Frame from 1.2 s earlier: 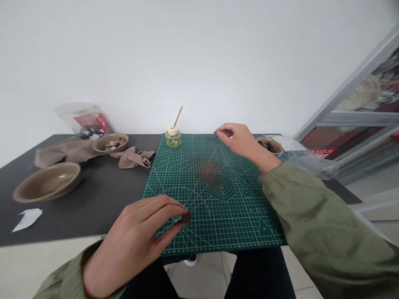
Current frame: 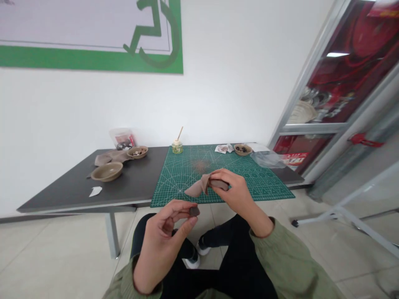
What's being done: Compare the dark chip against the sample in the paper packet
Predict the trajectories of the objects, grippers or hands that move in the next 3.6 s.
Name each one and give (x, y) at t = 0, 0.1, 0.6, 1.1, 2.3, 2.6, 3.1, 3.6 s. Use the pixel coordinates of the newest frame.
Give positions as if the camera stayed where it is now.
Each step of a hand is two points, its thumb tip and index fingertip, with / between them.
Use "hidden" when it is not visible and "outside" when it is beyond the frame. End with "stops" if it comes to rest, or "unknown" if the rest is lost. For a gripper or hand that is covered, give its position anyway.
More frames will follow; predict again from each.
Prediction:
small dark chip: (194, 212) (195, 217) (199, 248) outside (195, 269) (193, 269) (190, 269) (172, 269)
small taupe cloth: (206, 184) (214, 212) outside (250, 278) (212, 245) (207, 276) (200, 258) (217, 179)
left hand: (198, 214)/(197, 207) (203, 226)/(200, 220) (202, 264)/(207, 262) outside (201, 272)/(199, 266) (201, 275)/(195, 270) (192, 275)/(191, 269) (173, 269)/(172, 266)
right hand: (207, 182)/(206, 183) (216, 196)/(212, 193) (232, 275)/(221, 265) (255, 267)/(245, 277) (215, 246)/(206, 253) outside/(186, 275) (210, 259)/(196, 265) (210, 176)/(204, 179)

